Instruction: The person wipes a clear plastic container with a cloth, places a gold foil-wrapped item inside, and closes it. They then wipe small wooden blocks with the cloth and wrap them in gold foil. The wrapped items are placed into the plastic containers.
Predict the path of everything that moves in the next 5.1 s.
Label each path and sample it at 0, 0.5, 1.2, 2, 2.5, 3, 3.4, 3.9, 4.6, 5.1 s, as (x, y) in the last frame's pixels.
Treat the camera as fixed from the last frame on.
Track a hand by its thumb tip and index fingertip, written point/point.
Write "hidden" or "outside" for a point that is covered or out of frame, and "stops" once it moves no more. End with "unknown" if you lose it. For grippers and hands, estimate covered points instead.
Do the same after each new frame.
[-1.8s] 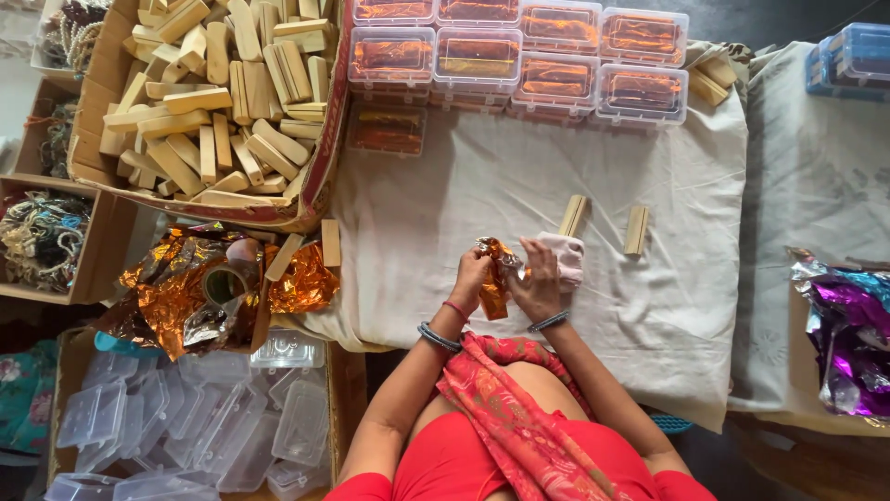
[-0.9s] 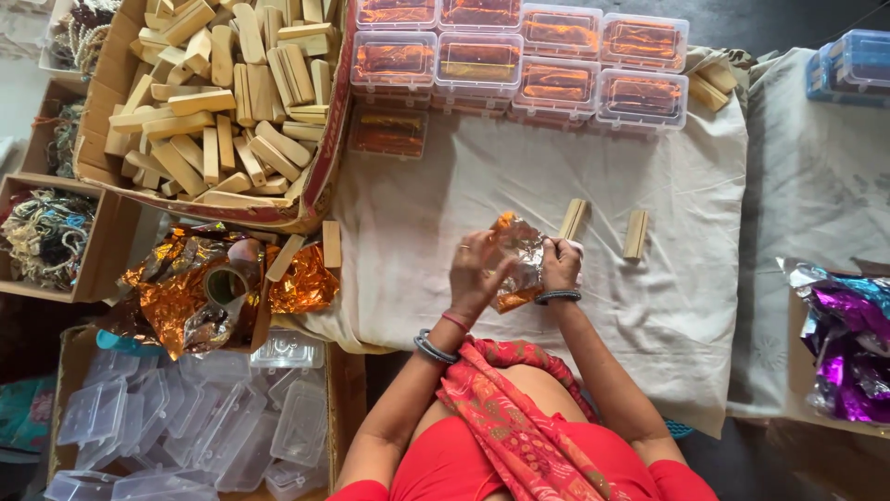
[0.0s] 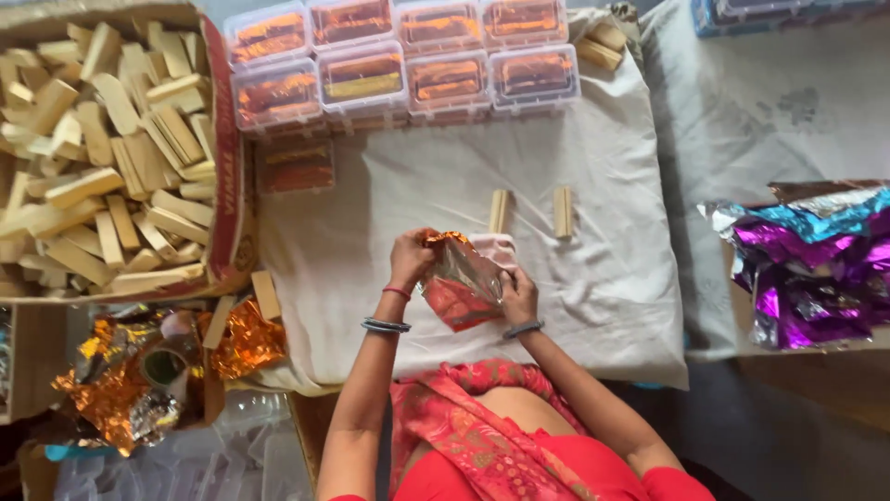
orange and silver foil sheet: (460, 281) (458, 273) (445, 269) (456, 262) (452, 264) (448, 253) (447, 262) (446, 268) (456, 266) (458, 269)
small pale pink cloth: (495, 252) (495, 252) (495, 252) (527, 281) (548, 290) (430, 260) (460, 214) (446, 218) (478, 260) (561, 294)
left hand: (439, 244)/(438, 232) (448, 234)/(448, 227) (443, 226)/(434, 206) (481, 288)/(466, 239) (480, 286)/(463, 239) (454, 275)/(450, 246) (478, 310)/(476, 272) (480, 324)/(477, 280) (458, 242)/(468, 234) (479, 284)/(472, 230)
right hand: (503, 272)/(500, 272) (492, 288)/(499, 266) (452, 274)/(458, 231) (503, 300)/(507, 279) (538, 314)/(555, 287) (444, 283)/(438, 262) (474, 227)/(464, 209) (460, 232)/(443, 216) (485, 279)/(466, 269) (570, 312)/(559, 302)

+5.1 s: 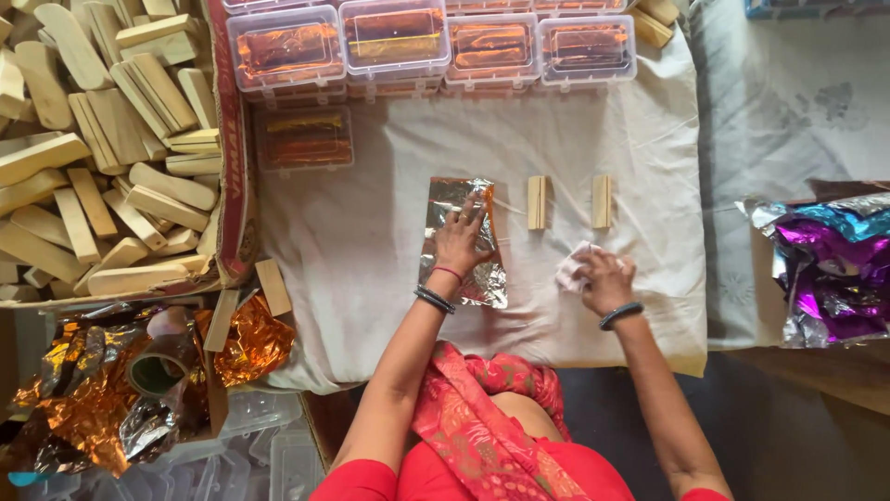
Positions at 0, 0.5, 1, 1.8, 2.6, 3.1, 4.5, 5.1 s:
orange and silver foil sheet: (469, 242) (464, 236) (465, 236) (463, 248) (463, 241) (465, 229) (486, 242) (491, 245)
small stack of wooden blocks: (537, 202) (521, 196) (461, 223) (469, 215) (458, 221) (458, 216) hidden hidden
left hand: (491, 258)/(484, 200) (496, 254)/(480, 199) (486, 234)/(485, 200) (484, 296)/(473, 259) (454, 260)/(442, 249) (438, 210)/(423, 185) (470, 220)/(475, 203) (469, 211)/(476, 201)
right hand: (584, 287)/(573, 277) (524, 214)/(536, 200) (482, 235)/(485, 217) (486, 224)/(485, 209) (477, 230)/(469, 213) (501, 201)/(500, 197) (521, 215)/(518, 211) (533, 207)/(529, 201)

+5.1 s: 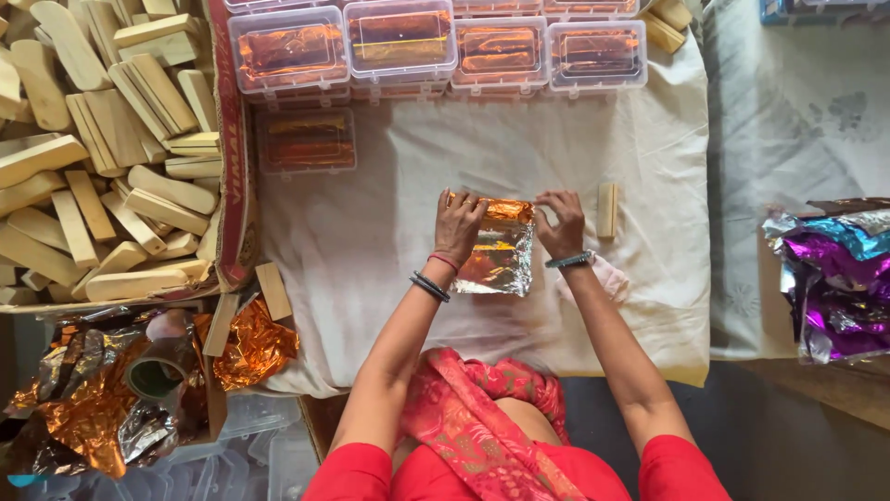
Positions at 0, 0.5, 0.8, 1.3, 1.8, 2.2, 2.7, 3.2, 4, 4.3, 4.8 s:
orange and silver foil sheet: (498, 248) (488, 244) (490, 244) (497, 243) (497, 244) (485, 222) (486, 218) (480, 215) (478, 218) stops
left hand: (476, 212)/(483, 201) (475, 226)/(476, 221) (479, 213)/(469, 212) (481, 218)/(479, 198) (480, 213)/(480, 196) (491, 249)/(493, 230) (487, 213)/(474, 194) (485, 211)/(471, 191) (499, 262)/(498, 227) stops
right hand: (541, 210)/(538, 204) (506, 218)/(511, 214) (511, 213)/(513, 200) (526, 217)/(531, 200) (507, 214)/(505, 198) (505, 206)/(514, 192) (507, 202)/(512, 188) (504, 195)/(508, 186) (499, 202)/(499, 187) (502, 199)/(496, 186) (496, 210)/(498, 205)

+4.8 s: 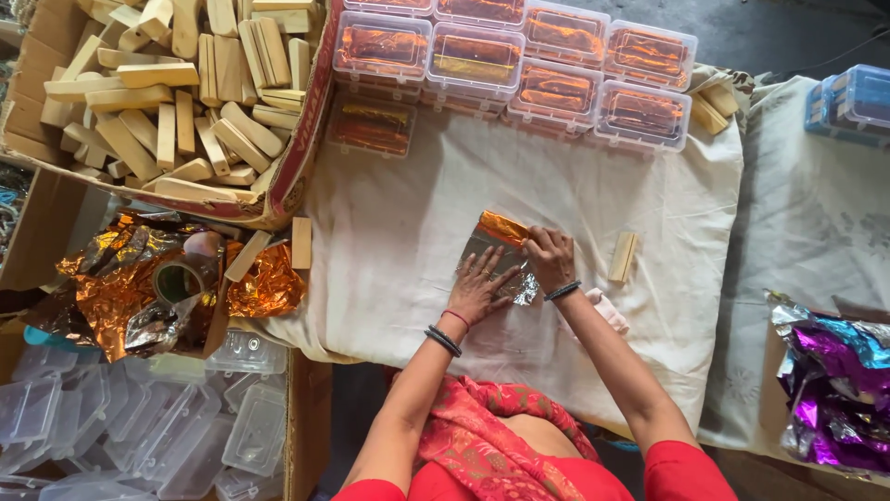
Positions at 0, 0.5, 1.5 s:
orange and silver foil sheet: (501, 253) (501, 254) (452, 236)
left hand: (512, 299)/(519, 265) (510, 302)/(514, 273) (457, 332)/(448, 304)
right hand: (524, 250)/(527, 245) (523, 252)/(528, 225) (476, 239)/(481, 226)

